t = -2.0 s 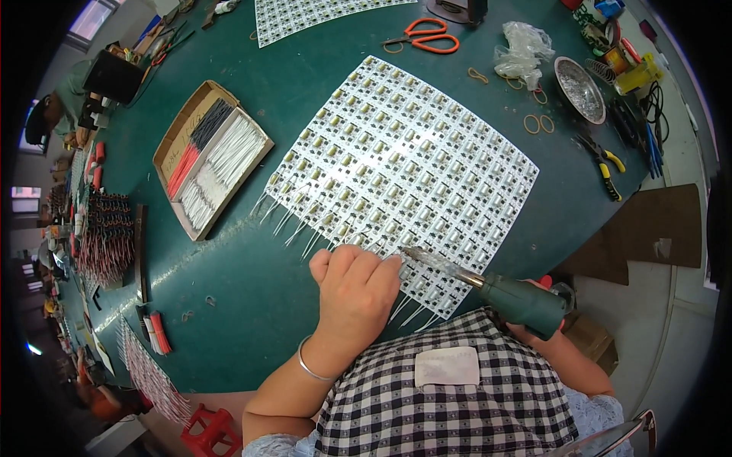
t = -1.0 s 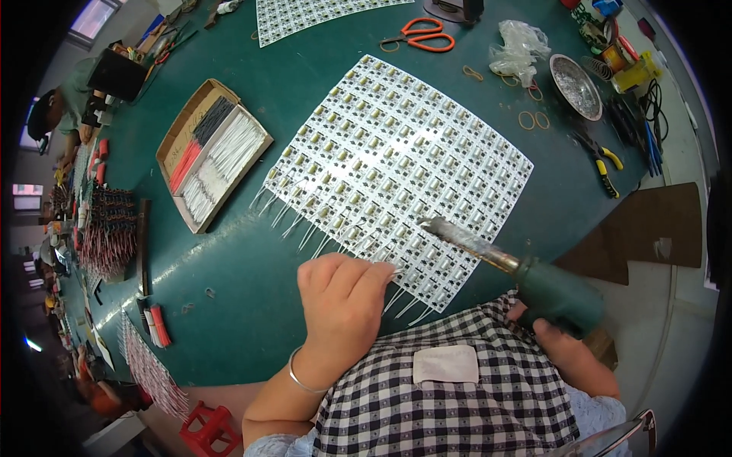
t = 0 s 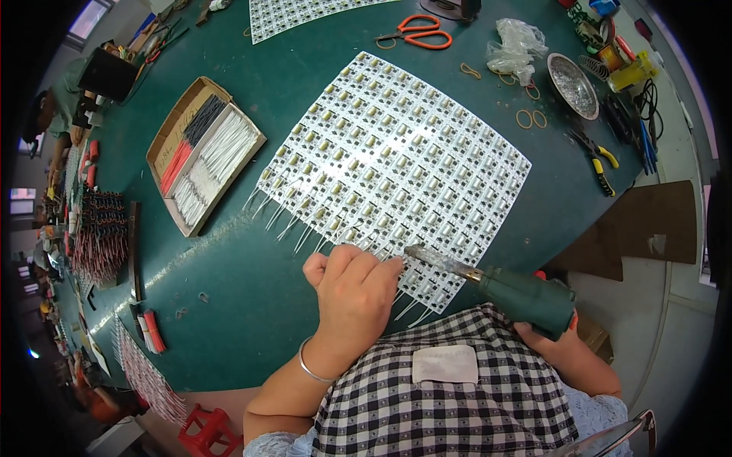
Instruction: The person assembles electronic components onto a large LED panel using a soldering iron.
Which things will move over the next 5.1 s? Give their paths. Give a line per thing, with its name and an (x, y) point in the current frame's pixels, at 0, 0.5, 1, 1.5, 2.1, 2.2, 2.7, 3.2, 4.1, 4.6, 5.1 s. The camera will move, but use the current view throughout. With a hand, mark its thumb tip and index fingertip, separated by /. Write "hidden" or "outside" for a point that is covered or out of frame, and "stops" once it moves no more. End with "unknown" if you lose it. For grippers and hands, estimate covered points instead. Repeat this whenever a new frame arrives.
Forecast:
green soldering gun: (512, 294) (523, 299) (539, 294) (517, 302) (508, 306) (508, 305) (538, 297) (519, 296) (538, 289) (536, 301) (524, 299)
left hand: (390, 273)/(397, 266) (389, 271)/(397, 264) (381, 273)/(386, 266) (393, 278)/(401, 273) (395, 277)/(403, 271) (397, 277)/(403, 271) (395, 276)/(400, 273) (396, 276)/(403, 271) (394, 277)/(401, 270) (400, 288)/(410, 280) (403, 284)/(410, 277)
right hand: (509, 331)/(518, 285) (512, 331)/(514, 291) (530, 322)/(523, 287) (510, 324)/(499, 300) (499, 326)/(505, 290) (498, 324)/(505, 290) (521, 329)/(518, 298) (512, 321)/(512, 291) (533, 315)/(530, 278) (530, 326)/(529, 300) (517, 328)/(523, 297)

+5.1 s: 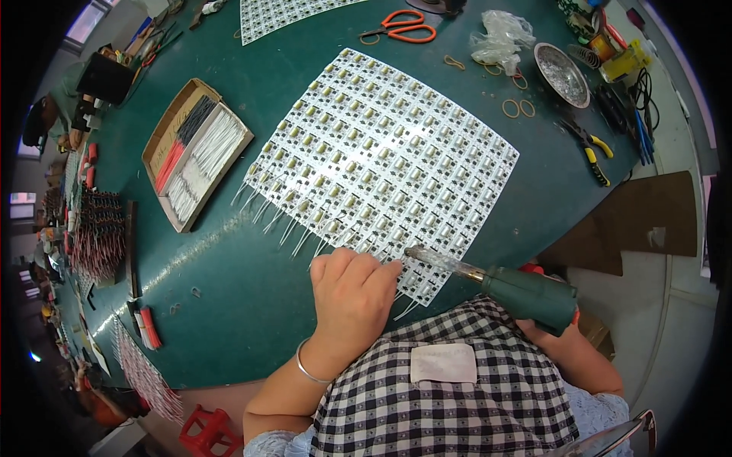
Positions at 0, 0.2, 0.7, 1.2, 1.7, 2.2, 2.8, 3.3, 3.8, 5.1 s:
green soldering gun: (515, 291) (510, 293) (530, 296) (520, 297) (516, 297) (508, 305) (550, 291) (522, 303) (528, 308) (518, 310)
right hand: (509, 321)/(514, 290) (508, 328)/(513, 285) (517, 323)/(512, 298) (509, 315)/(508, 290) (505, 318)/(505, 297) (499, 325)/(499, 290) (553, 326)/(542, 288) (518, 334)/(524, 299) (518, 340)/(521, 303) (507, 333)/(509, 302)

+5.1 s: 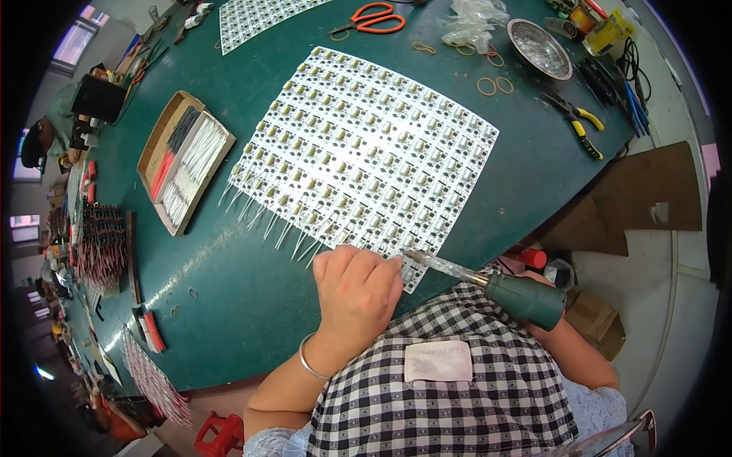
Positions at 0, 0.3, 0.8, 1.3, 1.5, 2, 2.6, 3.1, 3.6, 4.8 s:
green soldering gun: (514, 295) (532, 282) (541, 251) (536, 245) (533, 246) (524, 258) (532, 260) (561, 292) (537, 304) (534, 302)
small bunch of white wires: hidden hidden hidden hidden hidden (168, 205) (243, 279) (407, 297) hidden hidden
left hand: (393, 270)/(395, 269) (392, 267)/(394, 265) (310, 235)/(307, 229) (184, 205)/(180, 204) (183, 207)/(180, 205) (164, 203)/(164, 201) (240, 278)/(245, 267) (401, 302)/(410, 295) (391, 282)/(401, 270) (403, 278)/(407, 275)
right hand: (504, 319)/(503, 287) (512, 310)/(509, 282) (530, 283)/(518, 250) (528, 276)/(519, 241) (526, 277)/(517, 242) (518, 285)/(510, 253) (525, 290)/(515, 254) (548, 322)/(530, 287) (523, 330)/(522, 303) (517, 326)/(518, 299)

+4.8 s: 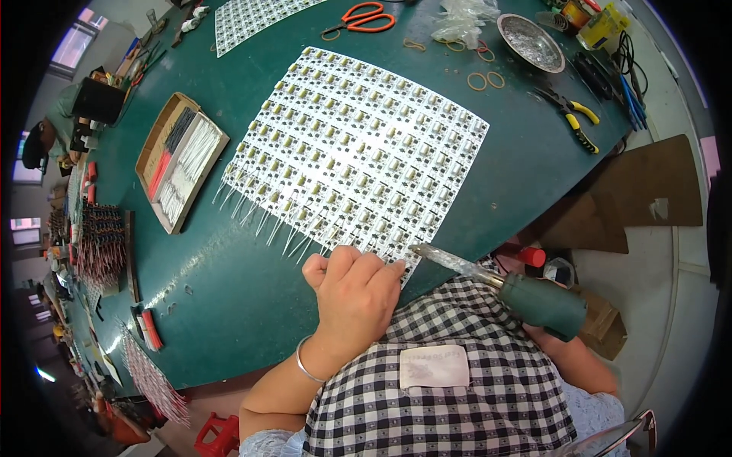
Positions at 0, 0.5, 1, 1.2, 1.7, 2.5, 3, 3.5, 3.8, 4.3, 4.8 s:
green soldering gun: (530, 299) (524, 294) (516, 301) (514, 305) (548, 264) outside (335, 26) (342, 96) (330, 103) (318, 104) (346, 96)
right hand: (512, 324)/(513, 297) (511, 314)/(510, 294) (504, 323)/(507, 289) (503, 321)/(507, 289) (539, 296)/(520, 259) outside (349, 41)/(348, 41) (360, 125)/(349, 109) (345, 134)/(341, 117) (337, 132)/(326, 110) (365, 124)/(351, 109)

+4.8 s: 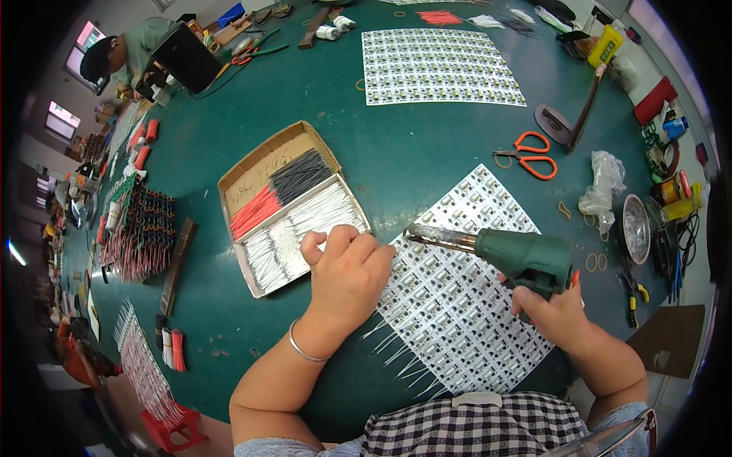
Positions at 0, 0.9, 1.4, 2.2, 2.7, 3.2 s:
green soldering gun: (511, 254) (491, 286) (519, 264) (501, 287) (506, 273) (522, 274)
left hand: (382, 257)/(387, 254) (382, 260)/(388, 255) (381, 260)/(388, 256) (391, 267)/(397, 265) stops
right hand: (519, 292)/(510, 268) (495, 322)/(499, 281) (520, 305)/(514, 279) (503, 326)/(503, 293) (512, 313)/(512, 284) (524, 312)/(521, 278)

